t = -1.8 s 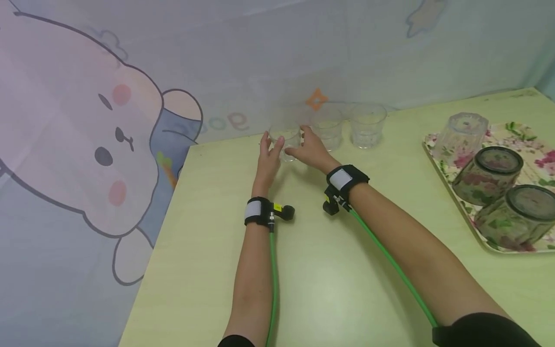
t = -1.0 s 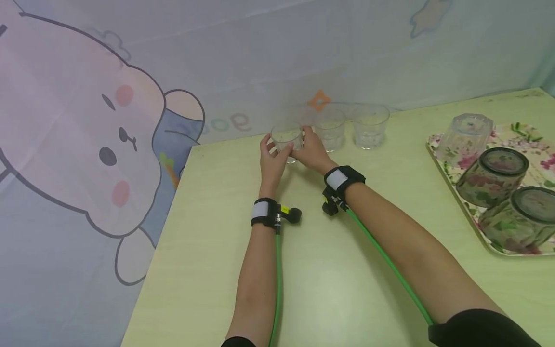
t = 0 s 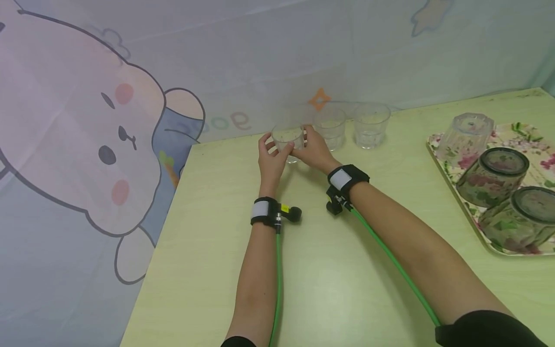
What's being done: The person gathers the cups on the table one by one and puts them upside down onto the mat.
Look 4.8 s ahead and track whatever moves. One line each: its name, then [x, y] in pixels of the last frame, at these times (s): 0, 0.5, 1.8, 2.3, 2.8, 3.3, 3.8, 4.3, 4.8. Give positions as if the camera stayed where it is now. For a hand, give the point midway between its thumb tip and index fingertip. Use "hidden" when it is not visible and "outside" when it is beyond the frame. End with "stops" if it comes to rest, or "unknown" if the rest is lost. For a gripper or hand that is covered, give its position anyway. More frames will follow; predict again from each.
clear faceted glass cup: [289, 141] [287, 137] [289, 127] [292, 123] [300, 118] [311, 117] [324, 119] [337, 122] [348, 126]
left hand: [288, 140] [287, 136] [288, 124] [291, 119] [298, 115] [308, 114] [319, 116] [332, 120] [342, 124]
right hand: [300, 141] [299, 137] [301, 125] [305, 120] [314, 115] [324, 116] [336, 119] [349, 121] [359, 124]

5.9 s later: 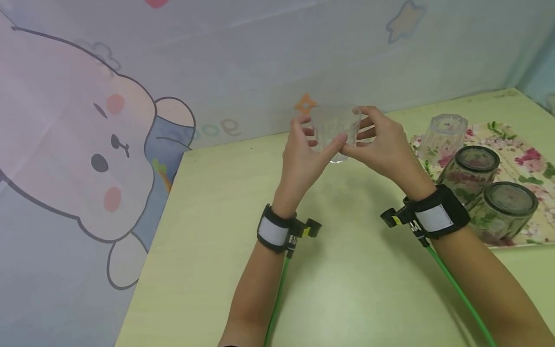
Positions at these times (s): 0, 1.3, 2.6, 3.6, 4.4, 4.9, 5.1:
clear faceted glass cup: [335, 131] [328, 132] [323, 118] [335, 121] [337, 126] stops
left hand: [330, 130] [328, 134] [314, 122] [322, 131] [325, 138] stops

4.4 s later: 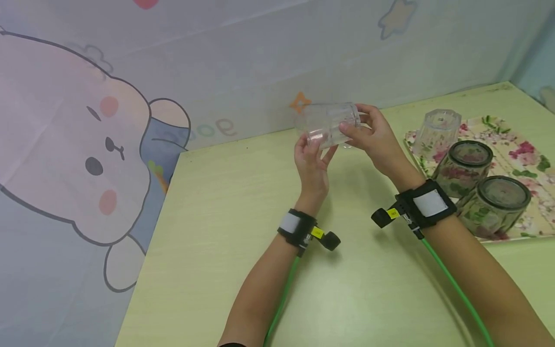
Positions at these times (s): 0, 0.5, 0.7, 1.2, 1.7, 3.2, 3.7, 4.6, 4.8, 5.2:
clear faceted glass cup: [331, 124] [333, 126] [334, 126] [338, 120] [341, 119] [335, 127] [334, 130] stops
left hand: [319, 136] [321, 139] [321, 137] [324, 132] [323, 127] [338, 135] [337, 139] stops
right hand: [348, 122] [346, 124] [345, 124] [348, 120] [351, 119] [343, 126] stops

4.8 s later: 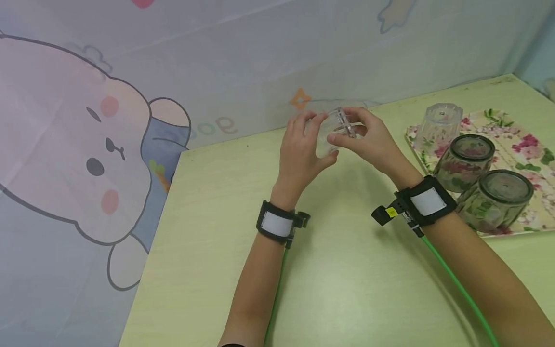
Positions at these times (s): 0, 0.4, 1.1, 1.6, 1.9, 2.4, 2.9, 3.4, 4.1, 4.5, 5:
clear faceted glass cup: [332, 131] [331, 129] [331, 125] [332, 126] [333, 125] [333, 125] [333, 126] [334, 129] [336, 135] [337, 136] [346, 133]
right hand: [339, 126] [339, 124] [342, 120] [342, 120] [342, 120] [342, 120] [341, 122] [341, 124] [341, 129] [342, 132] [352, 131]

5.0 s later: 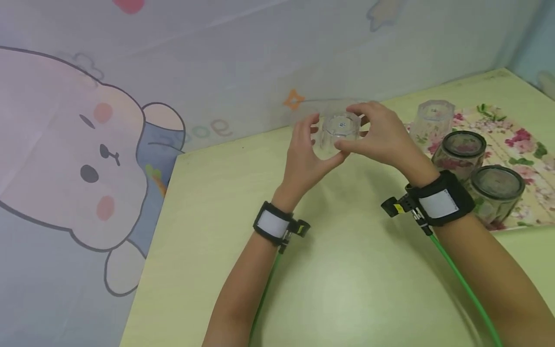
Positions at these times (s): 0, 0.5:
clear faceted glass cup: [338, 133] [356, 119]
left hand: [336, 136] [353, 124]
right hand: [344, 130] [357, 118]

